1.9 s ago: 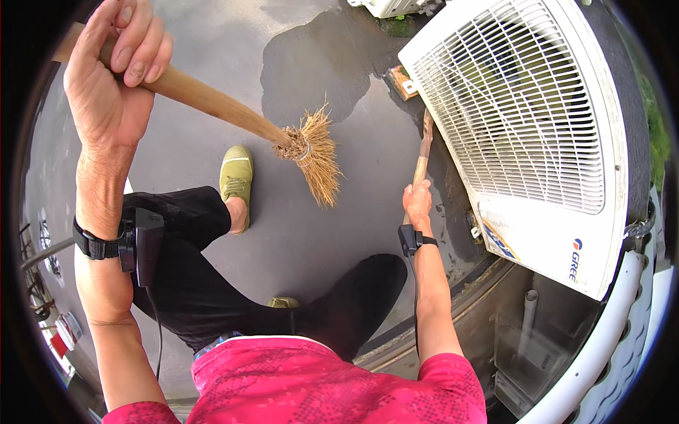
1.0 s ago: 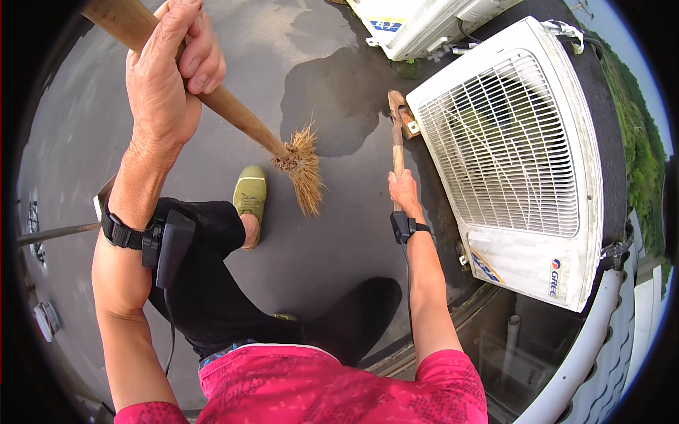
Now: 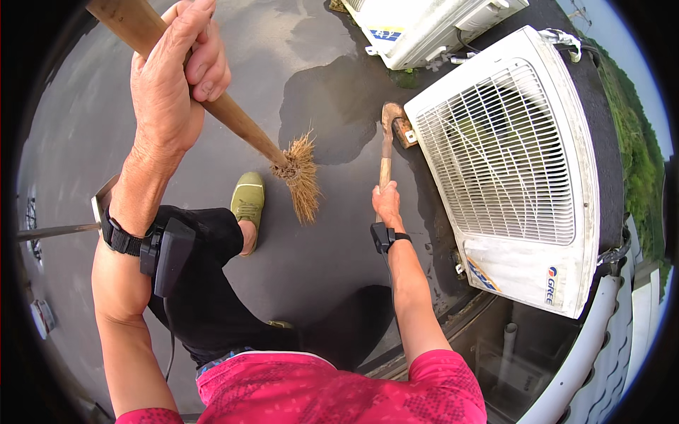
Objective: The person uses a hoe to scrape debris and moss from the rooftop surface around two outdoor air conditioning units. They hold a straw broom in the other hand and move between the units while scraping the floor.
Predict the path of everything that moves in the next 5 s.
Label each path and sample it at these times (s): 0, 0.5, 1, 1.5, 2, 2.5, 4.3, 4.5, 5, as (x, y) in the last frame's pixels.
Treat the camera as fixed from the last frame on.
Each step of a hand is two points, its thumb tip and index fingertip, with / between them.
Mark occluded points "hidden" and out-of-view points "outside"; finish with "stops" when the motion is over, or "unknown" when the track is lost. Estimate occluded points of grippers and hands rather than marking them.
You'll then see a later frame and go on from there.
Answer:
straw broom with wooden handle: (236, 120) (241, 113) (140, 60) outside outside outside outside stops
hooked sickle-like hoe with wooden handle: (386, 157) (362, 200) (393, 242) (403, 217) (391, 207) (388, 181) (381, 102) (387, 91) (380, 104)
left hand: (202, 4)/(193, 48) outside/(195, 32) unknown
right hand: (376, 187)/(387, 189) (353, 239)/(363, 239) (373, 268)/(377, 270) (400, 258)/(414, 258) (392, 246)/(408, 244) (381, 213)/(393, 221) (347, 100)/(346, 104) (359, 90)/(358, 95) (354, 105)/(352, 109)

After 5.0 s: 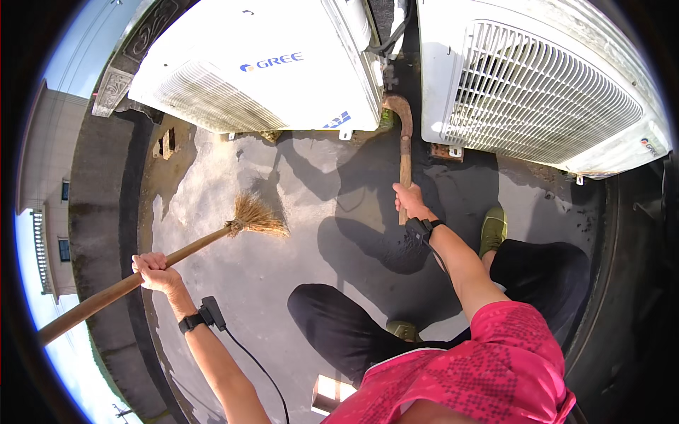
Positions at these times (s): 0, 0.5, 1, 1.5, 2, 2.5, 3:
straw broom with wooden handle: (186, 251) (186, 248) (186, 251) (186, 251) (179, 302) stops
hooked sickle-like hoe with wooden handle: (405, 157) (412, 162) (410, 181) (408, 193) (403, 188) (378, 214) (329, 162)
left hand: (133, 253)/(148, 270) (133, 251)/(148, 267) (134, 253)/(150, 269) (138, 253)/(150, 269) (133, 303)/(147, 316) (133, 302)/(144, 313) (124, 299)/(133, 304)
right hand: (394, 184)/(397, 187) (401, 193)/(403, 193) (401, 216)/(403, 216) (404, 227)/(407, 229) (402, 204)/(407, 215) (382, 240)/(388, 239) (332, 174)/(339, 179)

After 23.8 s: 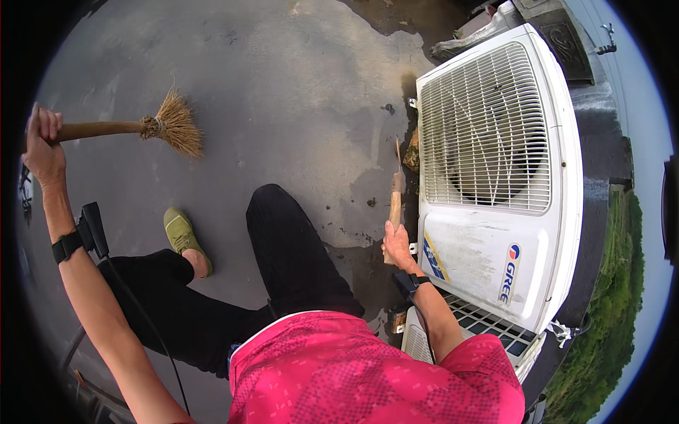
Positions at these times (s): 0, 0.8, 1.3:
straw broom with wooden handle: (95, 129) (85, 85) (70, 109)
hooked sickle-like hoe with wooden handle: (396, 199) (396, 196) (367, 217)
right hand: (387, 222)/(389, 232) (417, 218)/(425, 211) (376, 241)/(383, 238)

